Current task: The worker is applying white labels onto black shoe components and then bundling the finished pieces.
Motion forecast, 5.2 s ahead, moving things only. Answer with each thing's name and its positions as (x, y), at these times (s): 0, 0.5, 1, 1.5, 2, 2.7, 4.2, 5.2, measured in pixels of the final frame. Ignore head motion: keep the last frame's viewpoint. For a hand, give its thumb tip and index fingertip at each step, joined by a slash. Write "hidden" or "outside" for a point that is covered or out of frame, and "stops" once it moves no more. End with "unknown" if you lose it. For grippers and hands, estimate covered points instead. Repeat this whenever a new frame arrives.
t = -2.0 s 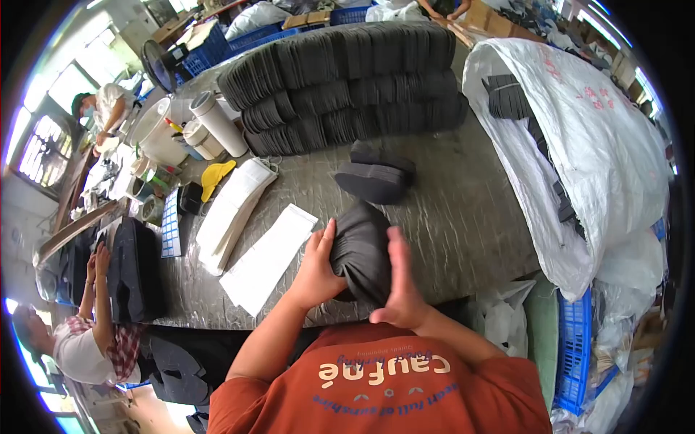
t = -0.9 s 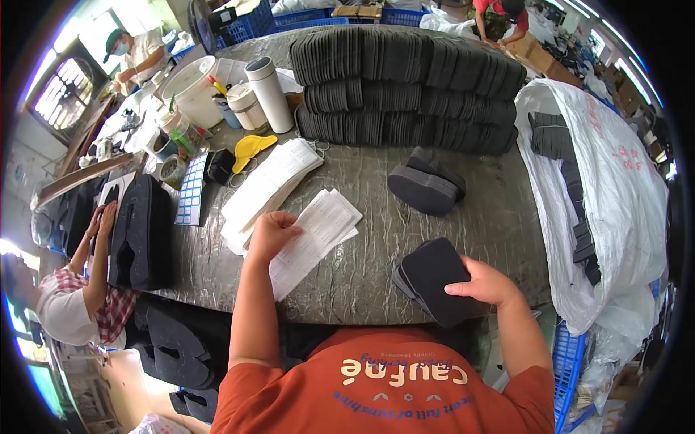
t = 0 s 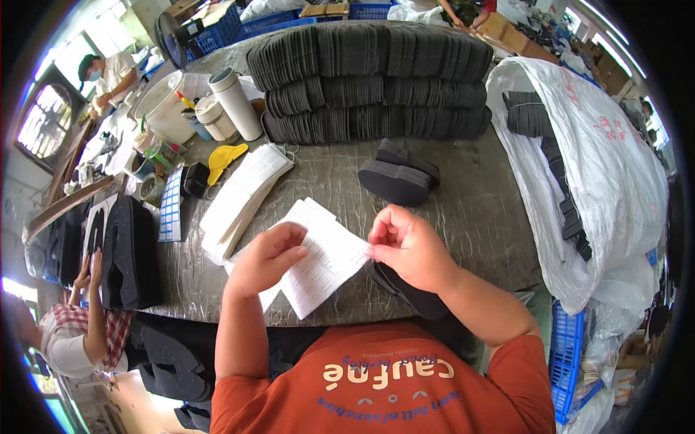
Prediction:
white label sheet: (321, 265) (347, 289) (381, 334) (385, 327) (392, 327) (379, 325) (363, 303) (385, 319)
black insole: hidden hidden (423, 278) (423, 278) (423, 278) (449, 264) (468, 235) (468, 235)
small white label: hidden hidden (414, 259) (409, 263) (408, 260) (443, 242) (462, 221) (462, 221)
left hand: (309, 249)/(309, 244) (361, 253)/(358, 259) (391, 316)/(385, 306) (392, 314)/(386, 307) (394, 315)/(394, 302) (381, 308)/(377, 301) (373, 276)/(372, 284) (387, 309)/(383, 301)
right hand: (363, 253)/(372, 242) (386, 285)/(389, 283) (421, 249)/(422, 249) (416, 254)/(418, 255) (416, 253)/(425, 233) (448, 227)/(459, 223) (391, 290)/(392, 283) (417, 253)/(416, 254)

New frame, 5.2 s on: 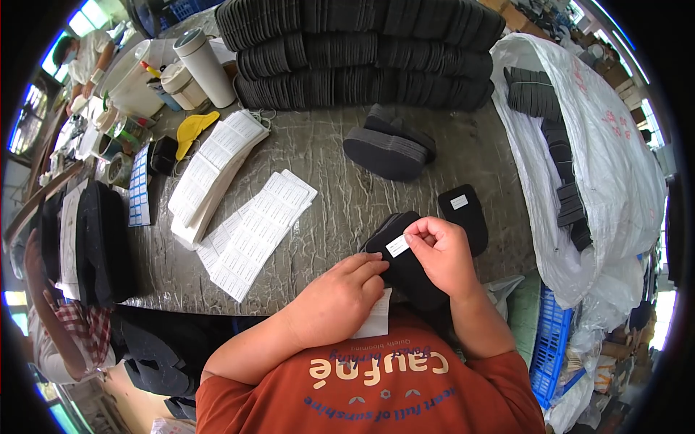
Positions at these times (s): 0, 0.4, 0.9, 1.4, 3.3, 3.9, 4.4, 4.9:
white label sheet: (374, 315) (379, 314) (366, 305) (354, 300) (360, 313) (367, 297) (361, 282) (370, 274)
black insole: (410, 265) (410, 265) (438, 249) (470, 235) hidden hidden hidden hidden
black insole: hidden hidden hidden (401, 243) (453, 237) (471, 231) stops
small white label: (397, 246) (399, 241) (437, 224) (468, 219) hidden hidden hidden hidden
small white label: hidden hidden hidden hidden (447, 217) (468, 213) stops
left hand: (375, 298)/(371, 289) (379, 293)/(375, 286) (373, 281)/(368, 278) (367, 260)/(365, 265) (370, 287)/(364, 283) (369, 287)/(373, 269) (369, 280)/(378, 240) (356, 276)/(360, 246)
right hand: (407, 235)/(407, 236) (406, 238)/(417, 211) (450, 211)/(460, 208) (384, 272)/(395, 267) (458, 201)/(466, 193) (381, 269)/(381, 262) (361, 296)/(369, 272) (371, 262)/(380, 254)

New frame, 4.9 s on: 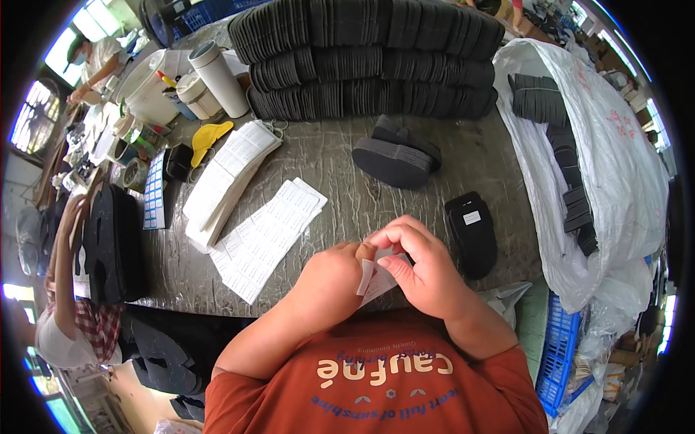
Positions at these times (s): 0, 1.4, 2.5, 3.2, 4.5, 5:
white label sheet: (377, 278) (317, 298) (382, 286) (358, 274) (324, 287) (376, 296)
black insole: hidden hidden (410, 246) (410, 246) (410, 246) (465, 236)
small white label: hidden (399, 252) (471, 216) (471, 216) (471, 216) hidden
small white label: hidden hidden hidden hidden (398, 249) (460, 218)
left hand: (364, 280)/(368, 251) (381, 308)/(382, 295) (380, 272)/(372, 244) (346, 253)/(338, 252) (395, 296)/(383, 289) (380, 287)/(377, 282)
right hand: (377, 265)/(386, 257) (405, 243)/(410, 235) (374, 303)/(376, 272) (400, 263)/(407, 261) (407, 243)/(414, 234) (468, 209)/(477, 205)

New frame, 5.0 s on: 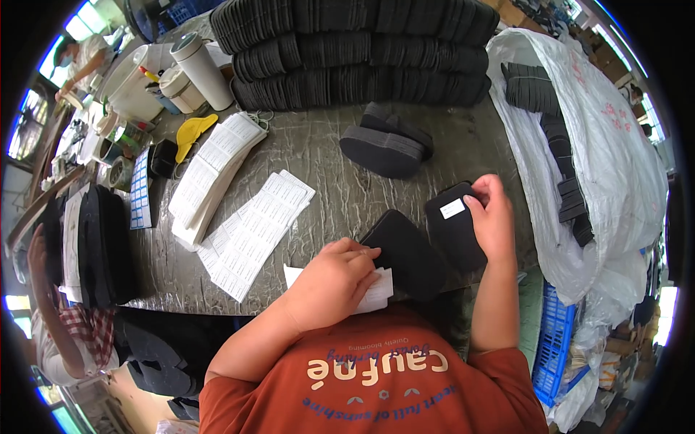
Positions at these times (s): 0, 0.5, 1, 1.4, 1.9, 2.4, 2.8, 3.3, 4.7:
white label sheet: (367, 291) (377, 289) (371, 311) (375, 305) (379, 299) (368, 294) (367, 307) (370, 303) (369, 295)
black insole: (404, 256) (404, 256) (404, 256) (404, 256) (408, 257) (461, 223) (461, 223) (461, 223) hidden
small white label: hidden hidden (391, 246) (389, 244) (391, 241) (451, 205) (451, 205) (451, 205) hidden
small white label: hidden hidden hidden hidden hidden hidden (389, 245) (386, 242) (449, 204)
left hand: (370, 281)/(368, 276) (358, 265)/(345, 273) (376, 308)/(362, 297) (380, 299)/(367, 291) (379, 293)/(369, 285) (364, 268)/(362, 263) (372, 297)/(359, 288) (379, 293)/(365, 286) (371, 290)/(365, 282)
right hand: (460, 199)/(469, 195) (393, 258)/(398, 255) (397, 235)/(400, 236) (397, 233)/(401, 232) (408, 221)/(415, 214) (395, 266)/(398, 262) (394, 234)/(399, 235) (393, 234)/(396, 234) (394, 234)/(403, 229)

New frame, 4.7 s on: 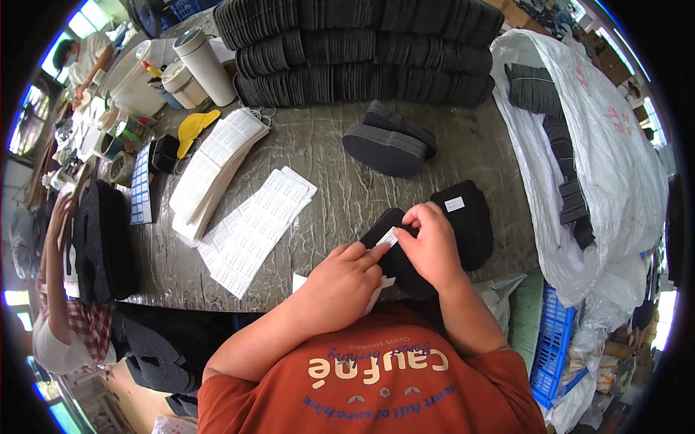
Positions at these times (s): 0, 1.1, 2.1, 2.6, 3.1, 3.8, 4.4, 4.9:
white label sheet: (371, 293) (353, 299) (313, 278) (310, 270) (370, 269) (349, 255) (369, 298) (318, 268)
black insole: (402, 258) (411, 252) (466, 224) (466, 224) hidden hidden hidden hidden
black insole: hidden hidden (399, 258) (410, 252) (464, 224) stops
small white label: (388, 239) (399, 236) (453, 204) (453, 204) hidden hidden hidden hidden
small white label: hidden hidden (388, 237) (396, 233) (455, 203) stops
left hand: (373, 288)/(368, 280) (358, 277)/(336, 279) (389, 290)/(374, 279) (382, 285)/(370, 275) (370, 255)/(356, 256) (341, 245)/(325, 253) (374, 298)/(360, 289) (382, 287)/(372, 280)
right hand: (398, 232)/(406, 228) (409, 229)/(412, 229) (395, 233)/(398, 220) (406, 216)/(418, 214) (373, 283)/(379, 255) (388, 249)/(394, 248) (392, 234)/(395, 233) (400, 225)/(409, 202)

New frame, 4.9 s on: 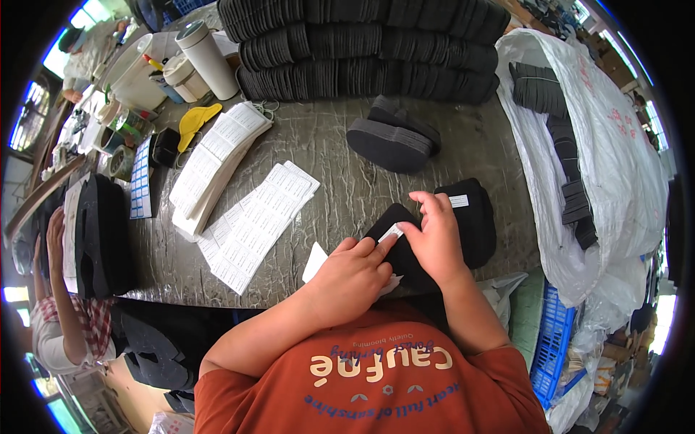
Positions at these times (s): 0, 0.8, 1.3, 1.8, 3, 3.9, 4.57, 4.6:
white label sheet: (319, 265) (313, 272) (313, 275) (312, 275) (312, 276) (372, 292) (375, 281) (375, 281)
black insole: (402, 254) (402, 254) (402, 254) (402, 254) (402, 254) (432, 245) (473, 224) (473, 224)
small white label: (391, 233) (388, 239) (404, 228) (391, 241) (390, 236) (427, 223) (464, 209) (464, 209)
left hand: (384, 284)/(374, 278) (375, 294)/(367, 281) (375, 297)/(367, 283) (370, 294)/(369, 280) (380, 292)/(373, 277) (370, 288)/(370, 279) (365, 262)/(356, 264) (363, 260)/(354, 264)
right hand: (403, 221)/(411, 199) (395, 237)/(404, 236) (410, 221)/(418, 225) (398, 236)/(404, 238) (397, 229)/(404, 226) (441, 208)/(450, 205) (386, 273)/(391, 263) (386, 270)/(391, 262)

